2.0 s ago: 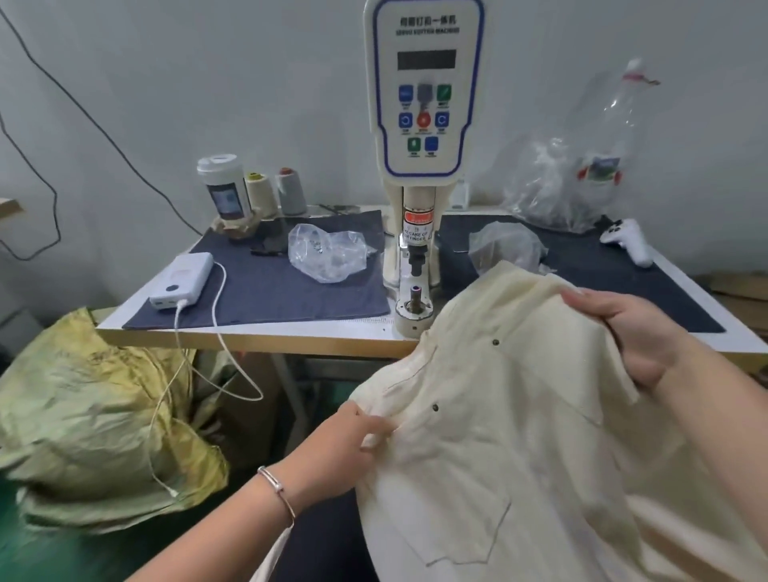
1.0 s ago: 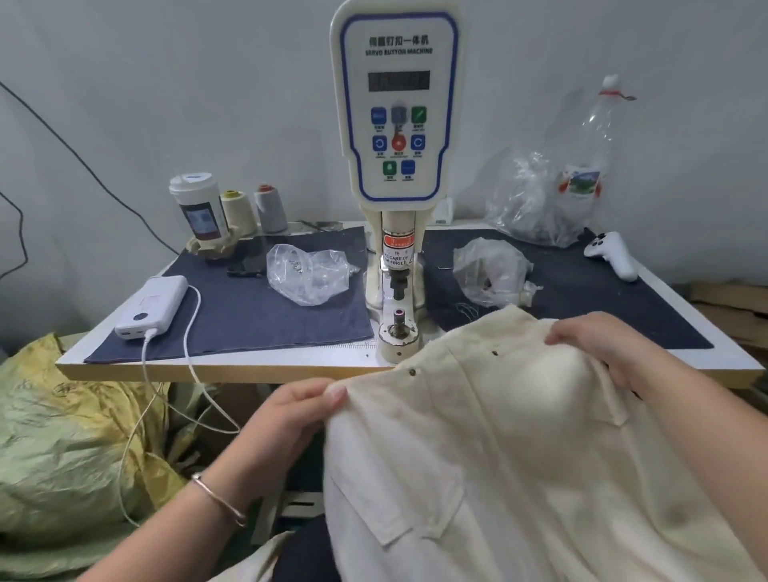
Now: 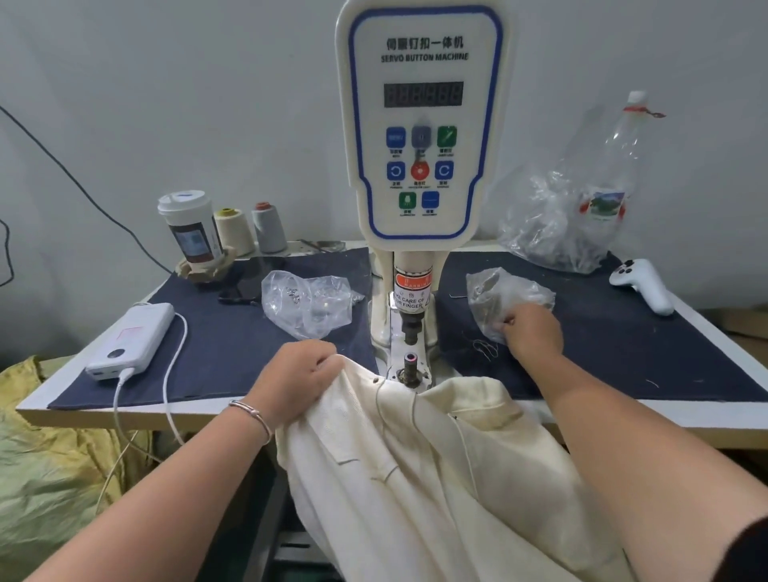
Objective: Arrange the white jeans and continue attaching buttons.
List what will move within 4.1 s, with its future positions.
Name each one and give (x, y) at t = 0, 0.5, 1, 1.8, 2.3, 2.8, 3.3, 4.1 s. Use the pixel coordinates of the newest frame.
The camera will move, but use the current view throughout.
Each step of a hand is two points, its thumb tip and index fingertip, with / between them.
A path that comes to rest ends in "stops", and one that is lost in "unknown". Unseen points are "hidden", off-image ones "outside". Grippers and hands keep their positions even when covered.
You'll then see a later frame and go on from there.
white jeans: (438, 480) (439, 489) (441, 490) (420, 482) (416, 482) (417, 480) (418, 482) (402, 474)
small metal button cap: hidden hidden (468, 321) (427, 347) (411, 349) (410, 346) (411, 344) hidden
left hand: (336, 354)/(313, 371) (339, 382)/(312, 388) (337, 383)/(311, 390) (337, 382)/(311, 390) (338, 382)/(312, 391) (337, 382)/(314, 391) (338, 381)/(313, 391) (339, 377)/(323, 391)
right hand: (504, 324)/(505, 330) (516, 315)/(513, 319) (471, 326)/(469, 320) (432, 346)/(430, 340) (409, 353)/(413, 340) (415, 348)/(412, 338) (426, 352)/(421, 338) (328, 348)/(311, 342)

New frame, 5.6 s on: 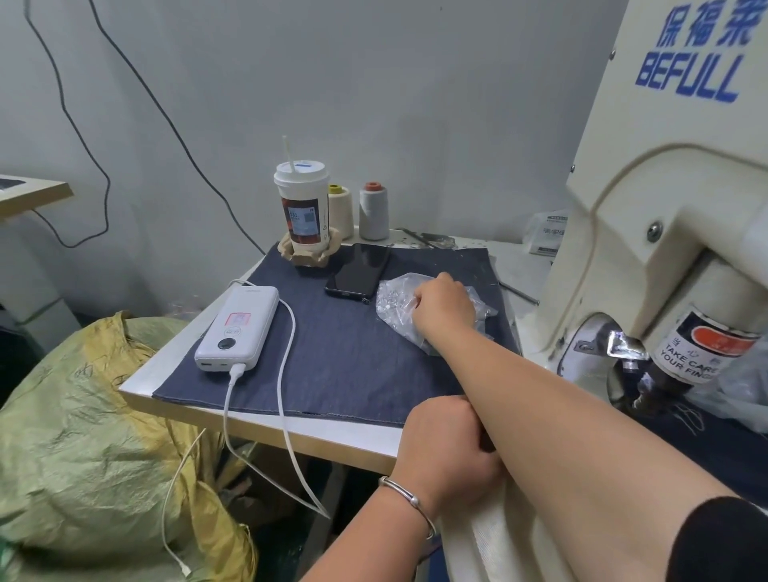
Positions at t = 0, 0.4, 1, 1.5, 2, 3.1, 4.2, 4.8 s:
white jeans: (504, 534) (508, 540) outside outside outside outside outside outside
small metal button stud: hidden hidden hidden (677, 430) (637, 423) (741, 490) hidden hidden
left hand: (496, 437)/(469, 441) (498, 438)/(473, 444) (483, 414)/(462, 388) (500, 432)/(472, 440) (499, 433)/(476, 445) (672, 504)/(614, 557) (575, 418)/(535, 437) (567, 411)/(552, 443)
right hand: (426, 296)/(422, 292) (433, 294)/(429, 288) (450, 382)/(445, 383) (675, 426)/(676, 431) (625, 415)/(642, 419) outside (684, 439)/(685, 464) (664, 434)/(710, 467)

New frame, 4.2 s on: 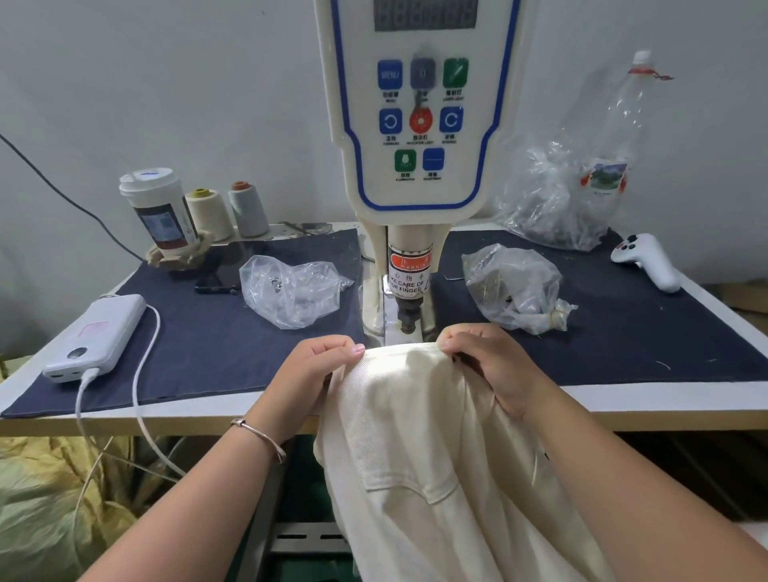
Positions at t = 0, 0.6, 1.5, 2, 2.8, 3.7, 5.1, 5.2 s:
white jeans: (438, 474) (438, 473) (440, 480) (438, 484) (447, 490) outside outside outside
small metal button cap: hidden hidden hidden hidden (408, 343) hidden (251, 465) (192, 504)
left hand: (367, 347)/(337, 369) (370, 344)/(352, 371) (366, 351)/(361, 379) (367, 349)/(364, 378) (363, 355)/(361, 379) (419, 443)/(404, 431) outside outside
right hand: (441, 345)/(452, 364) (444, 346)/(457, 360) (445, 352)/(447, 360) (446, 350)/(448, 358) (447, 351)/(446, 359) (385, 378)/(391, 404) (410, 542)/(389, 548) (461, 543)/(420, 492)

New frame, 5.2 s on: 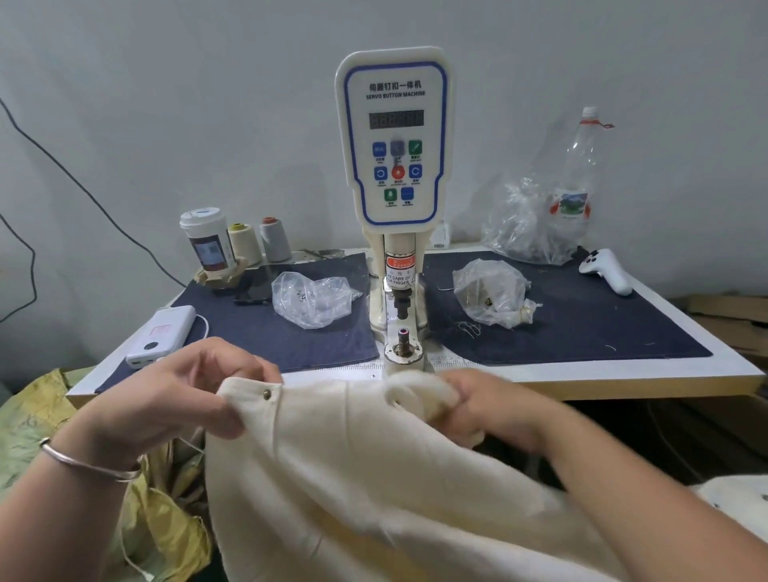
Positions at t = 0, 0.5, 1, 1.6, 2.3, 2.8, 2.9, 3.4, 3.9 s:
white jeans: (384, 492) (460, 473) (455, 485) (438, 484) (444, 443) (430, 462) (422, 448) (400, 420) (394, 418)
left hand: (242, 437)/(227, 423) (380, 394)/(375, 367) (379, 378)/(383, 426) (371, 366)/(380, 399) (355, 350)/(354, 390) (368, 387)/(335, 412) (365, 371)/(352, 399) (369, 354)/(335, 355) (367, 350)/(339, 356)
right hand: (436, 445)/(409, 417) (383, 333)/(383, 338) (400, 317)/(405, 303) (403, 404)/(402, 387) (441, 331)/(433, 330) (478, 328)/(469, 326) (507, 310)/(495, 306) (487, 304)/(493, 305) (476, 303)/(473, 307)

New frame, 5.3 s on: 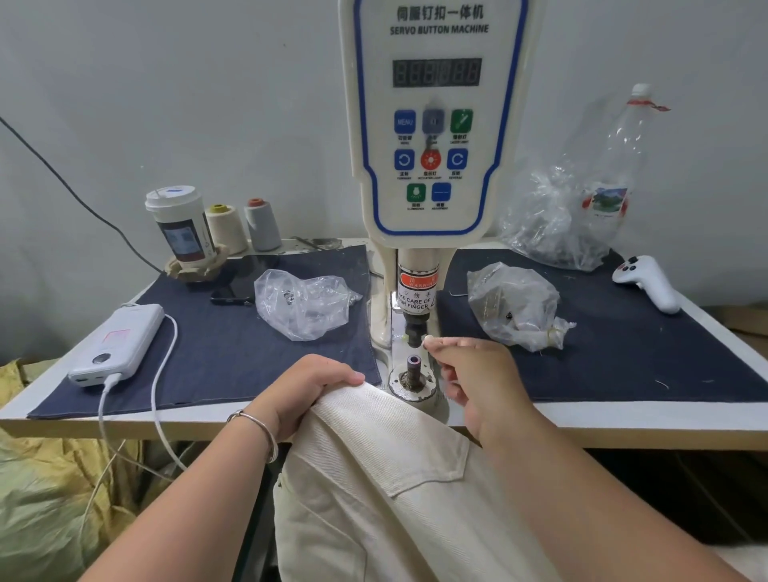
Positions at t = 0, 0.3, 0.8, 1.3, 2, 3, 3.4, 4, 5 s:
white jeans: (402, 492) (393, 495) (395, 495) (396, 500) (367, 509) (343, 458) (345, 459) (347, 461) (420, 488)
left hand: (365, 380)/(338, 386) (365, 379)/(339, 386) (365, 380)/(337, 387) (367, 381)/(340, 387) (356, 382)/(365, 393) (349, 370)/(357, 376) (340, 370)/(361, 382) (345, 372)/(363, 383) (371, 389)/(352, 392)
right hand: (421, 344)/(424, 346) (416, 354)/(421, 359) (412, 350)/(420, 355) (414, 350)/(415, 351) (323, 369)/(309, 364) (304, 296)/(309, 285) (309, 295)/(310, 286) (315, 291)/(310, 275) (509, 365)/(512, 376)

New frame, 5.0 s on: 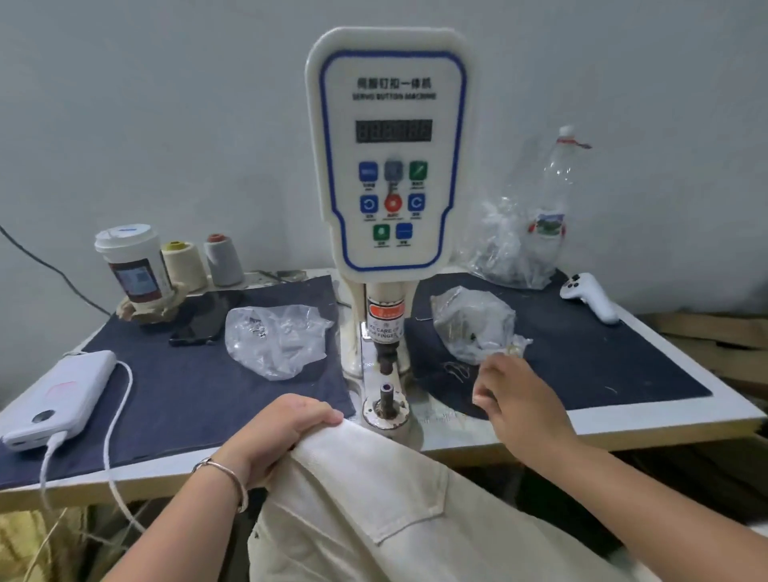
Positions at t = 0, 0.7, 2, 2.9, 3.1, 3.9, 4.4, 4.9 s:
white jeans: (402, 516) (407, 525) (393, 526) (402, 540) (422, 572) (453, 553) (423, 507) (426, 502)
small metal button stud: hidden (486, 392) (387, 379) (388, 389) (388, 389) (388, 389) hidden hidden
left hand: (347, 420)/(328, 425) (349, 421)/(331, 426) (346, 416)/(333, 425) (350, 426)/(333, 449) (372, 490)/(373, 500) (358, 453)/(346, 474) (363, 408)/(351, 426) (357, 398)/(355, 411)
right hand: (477, 384)/(479, 394) (493, 395)/(490, 400) (387, 378)/(392, 377) (436, 385)/(415, 384) (429, 438)/(388, 427) (434, 421)/(445, 435) (418, 385)/(424, 406) (419, 379)/(416, 397)

